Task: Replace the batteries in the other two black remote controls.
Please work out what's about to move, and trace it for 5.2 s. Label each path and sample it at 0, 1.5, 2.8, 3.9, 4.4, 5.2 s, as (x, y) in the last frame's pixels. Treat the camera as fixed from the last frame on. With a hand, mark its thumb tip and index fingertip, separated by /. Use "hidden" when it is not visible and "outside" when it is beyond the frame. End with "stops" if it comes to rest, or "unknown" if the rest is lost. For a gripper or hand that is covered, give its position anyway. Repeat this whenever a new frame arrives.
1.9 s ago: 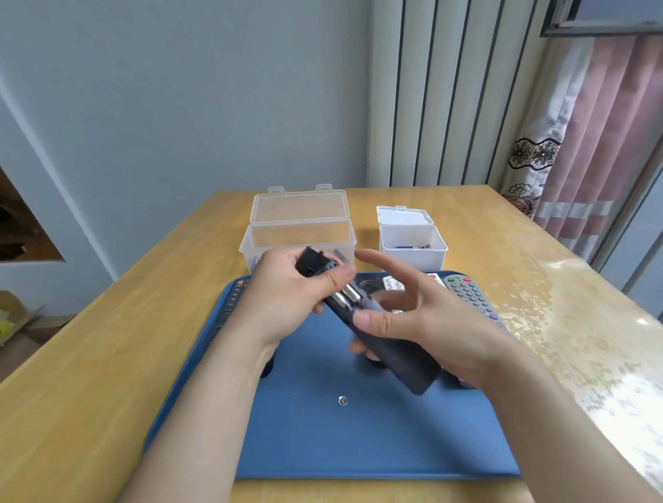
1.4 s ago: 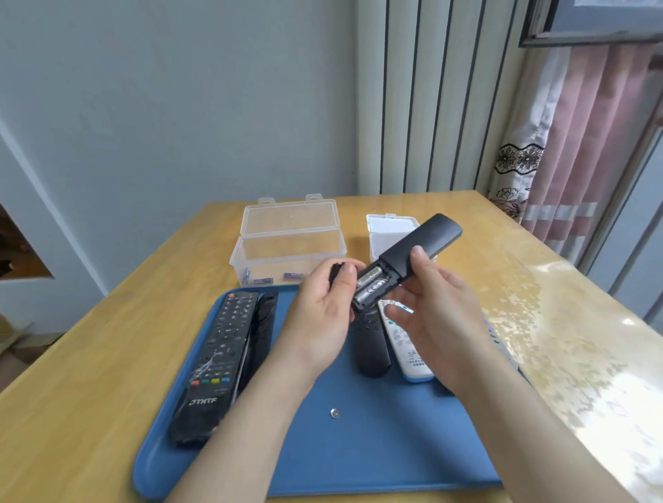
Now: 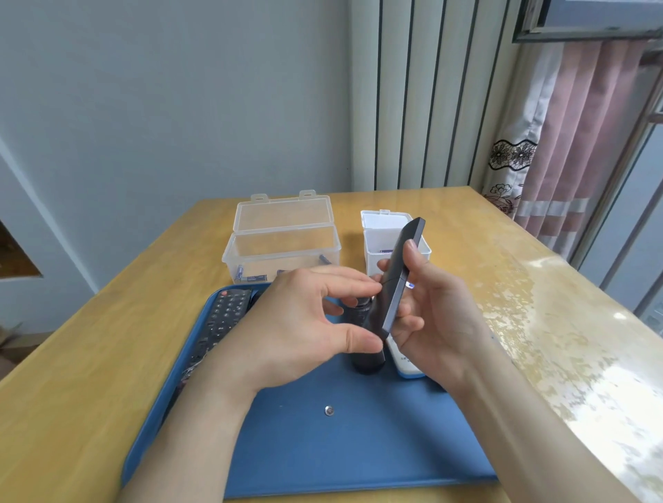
flat slim black remote: (399, 278) (335, 324) (333, 333) stops
rounded slim black remote: (254, 326) (254, 326) (254, 326) (254, 326) (295, 314) (313, 278)
purple AAA battery: (287, 274) (287, 274) (293, 267) (331, 290) (350, 322) hidden
left hand: (383, 344)/(390, 281) (338, 331)/(333, 308) (261, 277)/(260, 268) (300, 267)/(298, 261) (297, 308)/(303, 310) (311, 278)/(320, 280)
right hand: (403, 243)/(383, 265) (348, 356)/(347, 325) (284, 274)/(300, 270) (321, 272)/(309, 274) (321, 294)/(313, 301) (311, 284)/(302, 291)

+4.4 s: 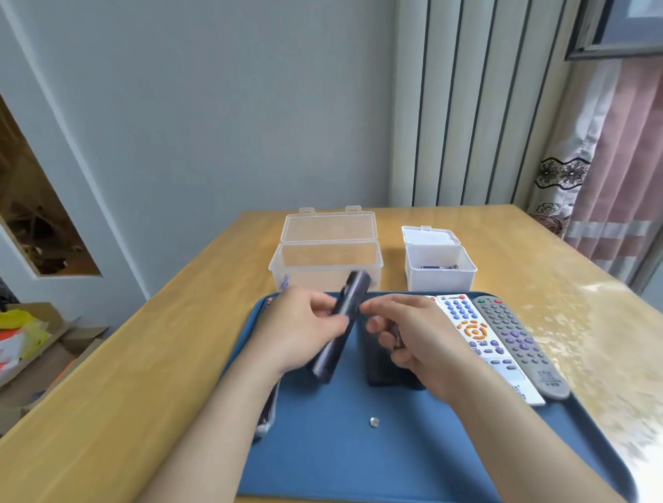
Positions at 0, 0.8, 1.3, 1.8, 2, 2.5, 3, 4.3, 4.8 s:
rounded slim black remote: (342, 324) (362, 289) (408, 286) (438, 291) (434, 297) (420, 309) (424, 309) (407, 314) (411, 307)
long curved black battery cover: hidden (367, 331) (394, 316) (377, 299) (347, 364) (355, 433) stops
purple AAA battery: (397, 335) hidden hidden (448, 311) hidden hidden hidden hidden hidden
purple AAA battery: hidden hidden hidden (406, 320) (410, 328) (403, 341) (408, 339) (393, 364) hidden
purple AAA battery: hidden hidden hidden (415, 324) (421, 332) (414, 347) (418, 343) (403, 362) (414, 326)
left hand: (344, 318)/(349, 320) (360, 289)/(368, 292) (426, 345)/(411, 268) (364, 321)/(390, 288) (327, 352)/(370, 363) (410, 350)/(421, 324) (415, 345)/(419, 321) (405, 330)/(395, 295) (379, 331)/(428, 299)
right hand: (367, 306)/(360, 312) (359, 295)/(351, 301) (404, 273)/(382, 288) (446, 253)/(415, 269) (446, 258)/(407, 269) (425, 261)/(386, 278) (433, 260)/(393, 279) (411, 265)/(386, 302) (405, 281)/(391, 291)

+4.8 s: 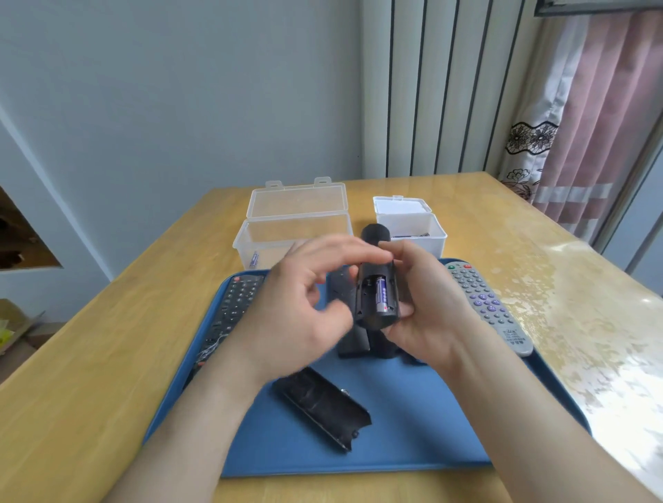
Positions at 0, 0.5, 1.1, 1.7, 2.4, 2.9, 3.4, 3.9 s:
rounded slim black remote: (377, 276) (303, 237) (363, 294) (361, 293) (345, 311) (343, 307) (435, 262) (448, 259)
purple AAA battery: hidden hidden hidden hidden hidden (278, 269) (340, 249) hidden
purple AAA battery: (381, 295) (355, 270) (322, 238) (322, 235) (306, 255) (308, 243) (347, 261) hidden
left hand: (343, 302)/(391, 265) (311, 203)/(312, 211) (337, 250)/(312, 191) (335, 243)/(315, 212) (310, 244)/(291, 219) (321, 237)/(313, 225) (347, 229)/(353, 218) (384, 199)/(400, 181)
right hand: (372, 249)/(357, 260) (323, 258)/(322, 221) (347, 238)/(309, 279) (351, 233)/(300, 272) (331, 249)/(292, 294) (330, 245)/(303, 304) (446, 223)/(402, 236) (461, 223)/(416, 223)

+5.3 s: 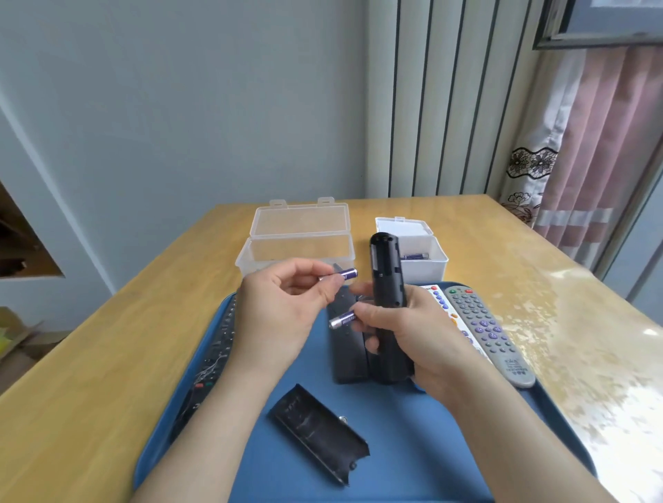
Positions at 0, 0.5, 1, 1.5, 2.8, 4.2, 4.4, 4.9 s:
rounded slim black remote: (391, 306) (370, 317) (351, 321) (351, 321) (357, 320) (372, 342) (377, 328) (385, 356)
long curved black battery cover: (319, 432) (319, 432) (319, 432) (319, 432) (319, 432) (334, 297) (327, 307) (306, 321)
purple AAA battery: (340, 276) (355, 283) (336, 269) (337, 274) (344, 264) hidden (353, 273) hidden
purple AAA battery: (343, 319) (324, 340) (302, 364) (299, 362) (335, 267) hidden (345, 276) hidden
left hand: (339, 277)/(337, 270) (362, 294)/(360, 271) (344, 294)/(329, 233) (340, 271)/(334, 237) (331, 262)/(331, 247) (300, 295)/(319, 282) (320, 314)/(339, 272) (328, 307)/(339, 301)
right hand: (353, 308)/(349, 292) (335, 333)/(333, 322) (305, 344)/(317, 329) (305, 339)/(312, 327) (316, 326)/(330, 325) (349, 280)/(325, 316) (343, 303)/(331, 303) (354, 296)/(356, 351)

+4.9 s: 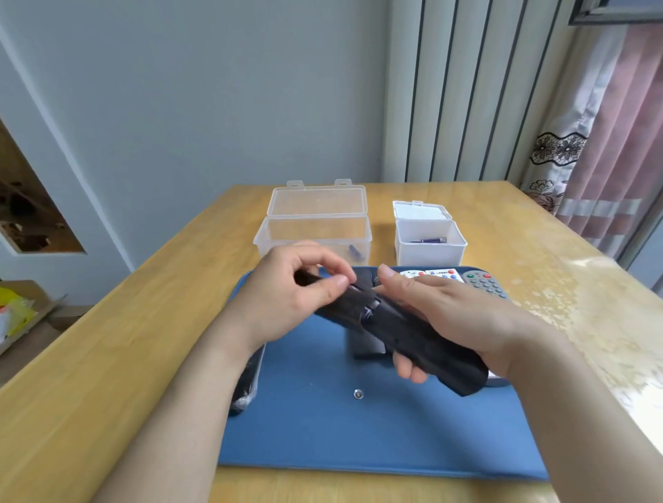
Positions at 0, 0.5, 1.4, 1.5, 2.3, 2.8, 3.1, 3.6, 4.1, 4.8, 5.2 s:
rounded slim black remote: (404, 332) (385, 241) (331, 282) (367, 259) (397, 245) (395, 258) (398, 257) (411, 256) (420, 247) (417, 241) (405, 243)
long curved black battery cover: (326, 296) (291, 350) (287, 284) (319, 270) (366, 274) (373, 288) (378, 286) (398, 282) (404, 274) (397, 253) (390, 273)
left hand: (348, 283)/(359, 278) (343, 261)/(339, 257) (265, 239)/(268, 239) (315, 240)/(309, 225) (380, 284)/(388, 242) (375, 318)/(394, 246) (391, 325)/(398, 245) (416, 326)/(410, 248) (385, 316)/(407, 257) (374, 275)/(389, 245) (408, 308)/(397, 253)
right hand: (375, 272)/(375, 327) (431, 229)/(420, 215) (303, 295)/(323, 280) (350, 263)/(358, 253) (391, 240)/(372, 252) (389, 252)/(385, 239) (408, 238)/(394, 241) (425, 225)/(403, 249) (434, 219)/(421, 230) (438, 216)/(425, 225) (413, 227)/(389, 237)

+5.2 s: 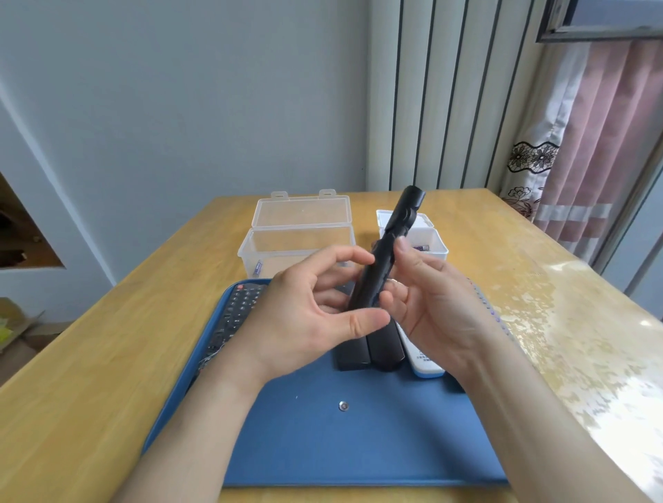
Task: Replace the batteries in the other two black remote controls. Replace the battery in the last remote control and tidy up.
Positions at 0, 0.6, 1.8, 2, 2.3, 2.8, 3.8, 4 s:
rounded slim black remote: (384, 254) (386, 267) (377, 290) (337, 295) (305, 326) (317, 318) hidden hidden
long curved black battery cover: (369, 285) (363, 293) (359, 319) hidden hidden hidden hidden hidden
large plastic-wrapped black remote: (227, 327) (227, 327) (227, 327) (227, 327) (227, 327) (227, 327) (316, 262) (333, 252)
left hand: (388, 318)/(377, 264) (375, 315)/(380, 271) (352, 359)/(376, 279) (363, 298)/(363, 258) (311, 301)/(303, 277) (291, 310)/(300, 268) (297, 238)/(319, 251) (321, 241)/(334, 218)
right hand: (392, 238)/(370, 248) (422, 217)/(401, 201) (409, 222)/(387, 229) (364, 238)/(364, 218) (343, 306)/(332, 274) (304, 360)/(312, 328) (326, 277)/(297, 295) (339, 275)/(312, 293)

